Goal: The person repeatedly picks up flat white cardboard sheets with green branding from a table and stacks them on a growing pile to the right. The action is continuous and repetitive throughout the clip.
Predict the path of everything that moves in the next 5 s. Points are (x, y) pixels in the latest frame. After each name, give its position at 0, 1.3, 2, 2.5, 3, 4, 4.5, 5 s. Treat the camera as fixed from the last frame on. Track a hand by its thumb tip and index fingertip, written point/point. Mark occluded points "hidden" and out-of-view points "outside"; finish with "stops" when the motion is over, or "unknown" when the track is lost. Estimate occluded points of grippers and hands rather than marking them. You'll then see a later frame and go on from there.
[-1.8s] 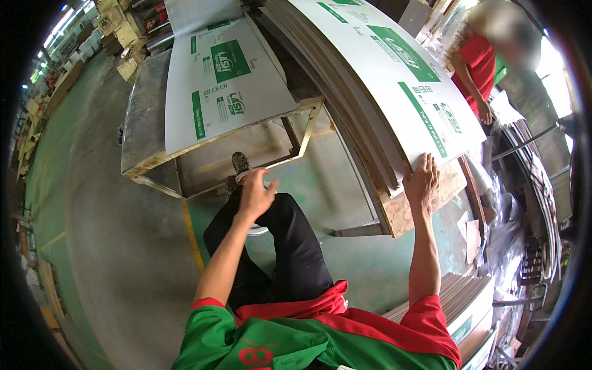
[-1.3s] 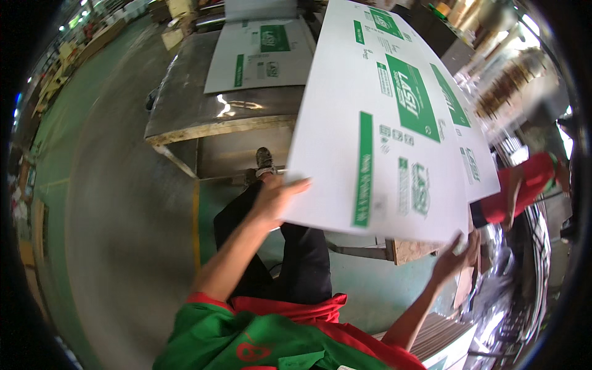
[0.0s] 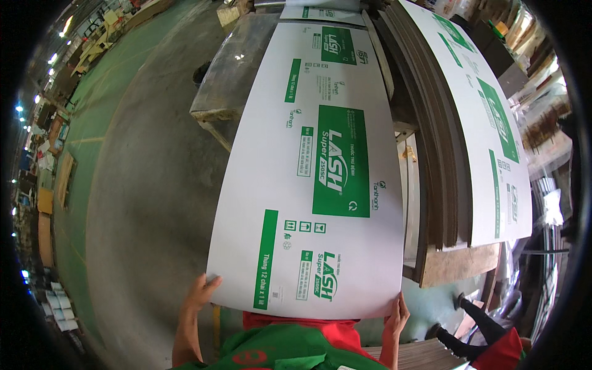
white cardboard sheet with green print: (319, 118) (315, 27) (315, 27) (315, 27) (315, 27) hidden hidden hidden
white cardboard sheet with green print: (477, 92) (477, 92) (369, 114) (308, 121) (308, 121) (335, 65) stops
white cardboard sheet with green print: hidden hidden (476, 111) (476, 111) (476, 111) (476, 111) (476, 111) (467, 136)
left hand: (220, 274)/(219, 272) (361, 238)/(362, 220) (218, 257)/(223, 251) (216, 264)/(209, 247) (211, 266)/(205, 249) (271, 171)/(264, 157) (349, 218)/(349, 205) (390, 226)/(394, 224)
right hand: (399, 294)/(399, 288) (463, 245)/(474, 227) (424, 297)/(422, 297) (384, 279)/(393, 263) (388, 290)/(393, 277) (449, 215)/(474, 208) (451, 232)/(455, 229) (482, 296)/(496, 293)

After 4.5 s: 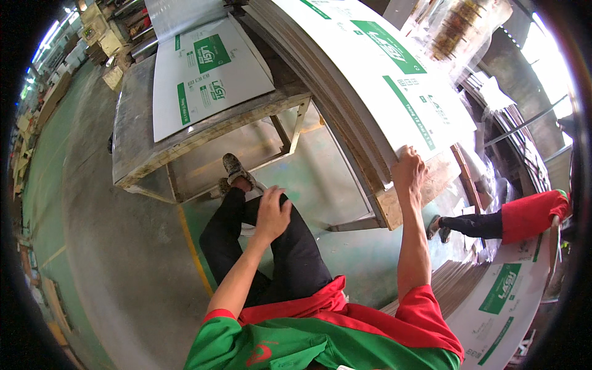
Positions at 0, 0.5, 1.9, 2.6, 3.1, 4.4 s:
white cardboard sheet with green print: (375, 44) (365, 56) (208, 129) (208, 100) stops
white cardboard sheet with green print: hidden hidden (382, 51) (382, 51) (357, 68) (210, 157)
left hand: (290, 201)/(284, 188) (318, 182)/(325, 179) (195, 267)/(203, 281) (189, 209)/(184, 214) (298, 244)/(301, 222) (217, 352)/(202, 340)
right hand: (403, 159)/(406, 154) (475, 199)/(487, 188) (364, 205)/(361, 201) (412, 188)/(429, 171) (389, 276)/(395, 256) (385, 262)/(384, 248)

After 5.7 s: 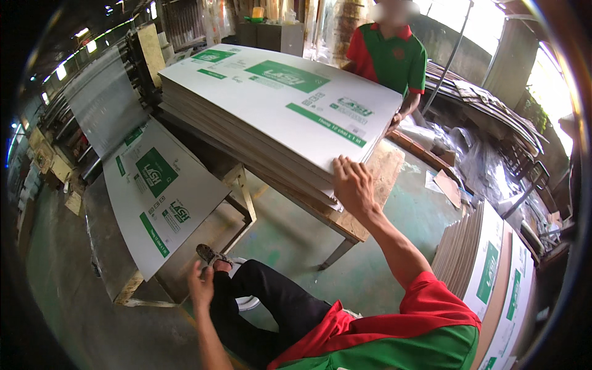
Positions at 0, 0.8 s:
white cardboard sheet with green print: (273, 80) (188, 181)
left hand: (211, 268)/(197, 262) (229, 363)/(223, 355)
right hand: (340, 176)/(339, 160) (380, 221)/(371, 215)

